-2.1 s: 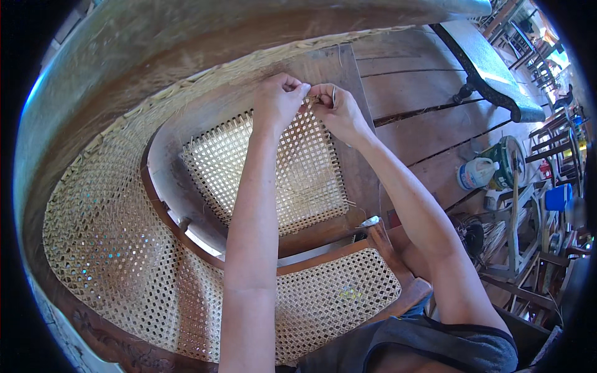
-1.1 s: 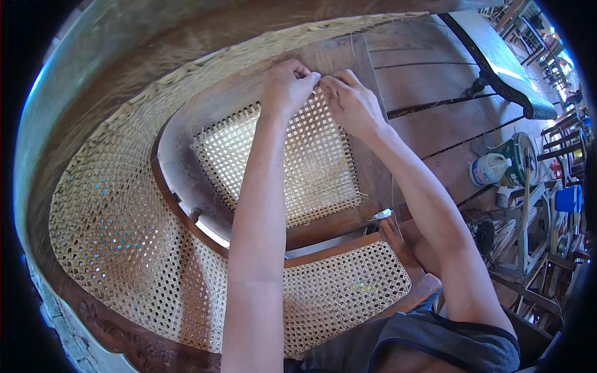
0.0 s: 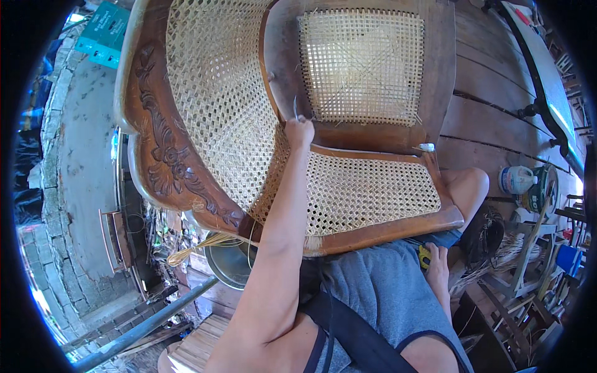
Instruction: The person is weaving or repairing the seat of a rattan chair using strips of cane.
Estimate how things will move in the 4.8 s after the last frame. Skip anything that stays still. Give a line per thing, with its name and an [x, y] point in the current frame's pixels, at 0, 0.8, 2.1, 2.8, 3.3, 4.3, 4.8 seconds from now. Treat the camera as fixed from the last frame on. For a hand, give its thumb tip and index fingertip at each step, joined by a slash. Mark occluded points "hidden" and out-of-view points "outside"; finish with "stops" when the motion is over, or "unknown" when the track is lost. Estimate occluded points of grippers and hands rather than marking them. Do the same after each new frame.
long thin cane strip: [254, 224] [282, 212] [283, 219] [308, 121] [311, 119] [324, 144] [262, 198]
yellow utility knife: [424, 257] [370, 147] hidden hidden hidden hidden hidden
small metal weaving tool with pale blue handle: hidden hidden hidden hidden hidden [345, 110] [361, 110]
left hand: [306, 115]/[308, 123] [315, 123]/[318, 130] [319, 122]/[322, 124] [317, 121]/[323, 126] [321, 122]/[325, 128] [342, 115]/[341, 114] [320, 118]/[320, 115]
right hand: [423, 265]/[431, 245] [352, 138]/[351, 128] [428, 265]/[432, 248] [325, 122]/[323, 118] [325, 123]/[325, 119] [332, 103]/[335, 106] [354, 99]/[354, 102]

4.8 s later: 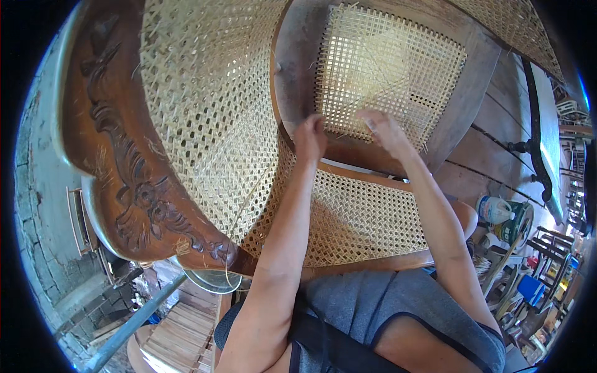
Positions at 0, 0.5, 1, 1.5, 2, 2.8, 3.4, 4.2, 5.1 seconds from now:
long thin cane strip: [244, 203] [256, 194] [251, 196] [253, 190] [254, 201] [260, 195] [267, 197] [275, 188] [280, 191]
small metal weaving tool with pale blue handle: [369, 124] [357, 124] [344, 124] [332, 125] [346, 138] [351, 138] [354, 145] [357, 143] [354, 135]
left hand: [320, 122]/[321, 119] [308, 118]/[308, 114] [313, 116]/[310, 114] [314, 117]/[309, 114] [315, 116]/[312, 113] [319, 115]/[316, 113] [318, 115]/[315, 109] [319, 116]/[316, 116] [320, 115]/[318, 114]
right hand: [365, 111]/[362, 113] [336, 122]/[338, 123] [341, 122]/[339, 120] [341, 122]/[341, 121] [338, 124]/[340, 127] [338, 122]/[342, 126] [338, 117]/[345, 123] [343, 126]/[347, 126] [340, 121]/[342, 119]

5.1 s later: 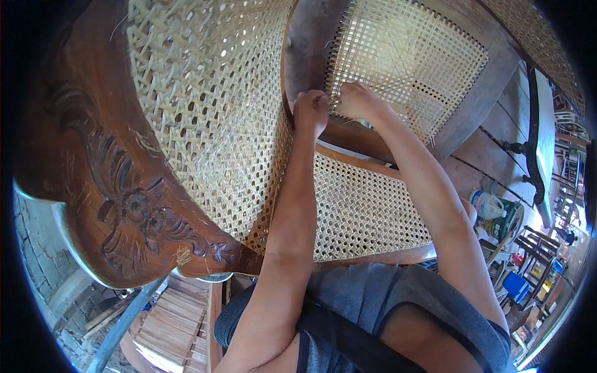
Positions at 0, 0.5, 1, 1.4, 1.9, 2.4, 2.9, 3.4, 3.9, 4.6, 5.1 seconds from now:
long thin cane strip: [277, 177] [250, 137] [251, 129] [339, 100] [355, 90] [399, 73] [396, 80] [360, 108] [345, 126] [334, 128] [334, 126]
small metal weaving tool with pale blue handle: [359, 121] [371, 137] [353, 103] [367, 95] [400, 76] [484, 48] [490, 47] [378, 122] [367, 101] [355, 101] [346, 102]
left hand: [323, 97]/[321, 96] [330, 101]/[326, 97] [328, 101]/[325, 99] [316, 104]/[315, 102] [310, 107]/[313, 108] [307, 108]/[307, 109] [354, 95]/[349, 85] [499, 176]/[509, 166] [328, 89]/[326, 87] [330, 93]/[328, 91] [330, 93]/[326, 86]
right hand: [346, 106]/[347, 104] [353, 106]/[359, 108] [357, 108]/[361, 103] [367, 102]/[371, 96] [410, 91]/[403, 80] [479, 53]/[478, 45] [494, 57]/[496, 56] [381, 131]/[383, 135] [373, 106]/[375, 109] [353, 103]/[352, 100] [355, 104]/[354, 101]

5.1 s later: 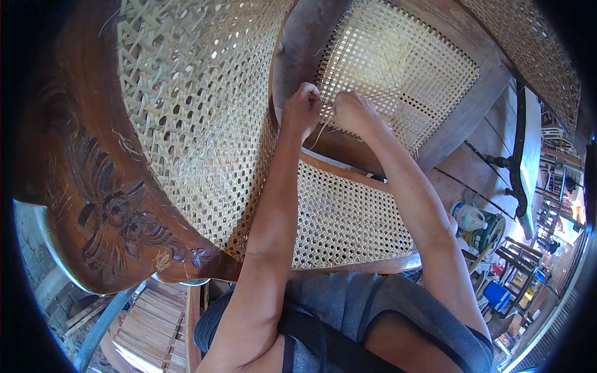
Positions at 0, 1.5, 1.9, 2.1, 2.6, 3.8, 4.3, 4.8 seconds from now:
long thin cane strip: [320, 133] [320, 127] [320, 128] [329, 105] [338, 126] [330, 130] [348, 101] [312, 113]
small metal weaving tool with pale blue handle: [333, 110] hidden hidden [335, 104] [377, 98] [341, 103] [384, 121] [336, 96]
left hand: [318, 101]/[315, 93] [321, 102]/[316, 101] [324, 101]/[320, 99] [327, 103]/[325, 99] [328, 103]/[328, 95] [330, 102]/[328, 99] [314, 106]/[311, 106] [293, 88]/[291, 102]
right hand: [342, 113]/[341, 110] [339, 111]/[338, 105] [342, 113]/[342, 109] [343, 109]/[343, 108] [378, 99]/[385, 110] [345, 107]/[347, 106] [377, 98]/[379, 108] [335, 101]/[337, 94]

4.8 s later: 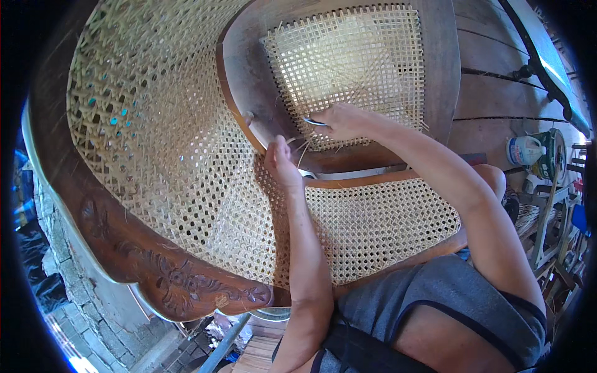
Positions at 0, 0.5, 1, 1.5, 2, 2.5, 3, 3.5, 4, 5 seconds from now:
long thin cane strip: [303, 149] [339, 108] [343, 99] [340, 103] [285, 163] [341, 158] [342, 152] [333, 153] [297, 163] [300, 156]
small metal weaving tool with pale blue handle: [316, 122] [370, 72] [412, 8] [387, 68] [358, 130] [339, 114] [339, 112] [340, 110] [341, 108] hidden
left hand: [277, 140]/[282, 150] [315, 135]/[311, 137] [316, 137]/[313, 136] [321, 125]/[317, 126] [456, 112]/[453, 104] [319, 118]/[318, 117] [325, 119]/[321, 119] [320, 112]/[319, 108] [328, 112]/[328, 111] [331, 115]/[327, 114]
right hand: [318, 127]/[317, 120] [379, 71]/[371, 65] [407, 27]/[404, 18] [421, 11]/[421, 3] [363, 121]/[364, 125] [352, 118]/[356, 117] [343, 114]/[346, 110] [346, 107]/[359, 105] [351, 109]/[361, 112] [355, 97]/[374, 98]

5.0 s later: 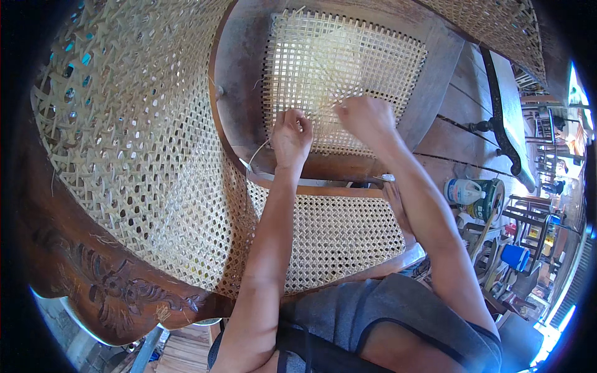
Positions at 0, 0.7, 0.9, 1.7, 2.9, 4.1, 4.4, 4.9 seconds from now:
long thin cane strip: [258, 151] [254, 154] [258, 153] [258, 153] [260, 152] [250, 160] stops
right hand: [336, 108]/[353, 114] [332, 116]/[332, 117] [325, 114]/[324, 114] [349, 102]/[357, 108] [409, 65]/[410, 57] [339, 110]/[338, 105] [338, 107]/[336, 104] [335, 99]/[338, 96]

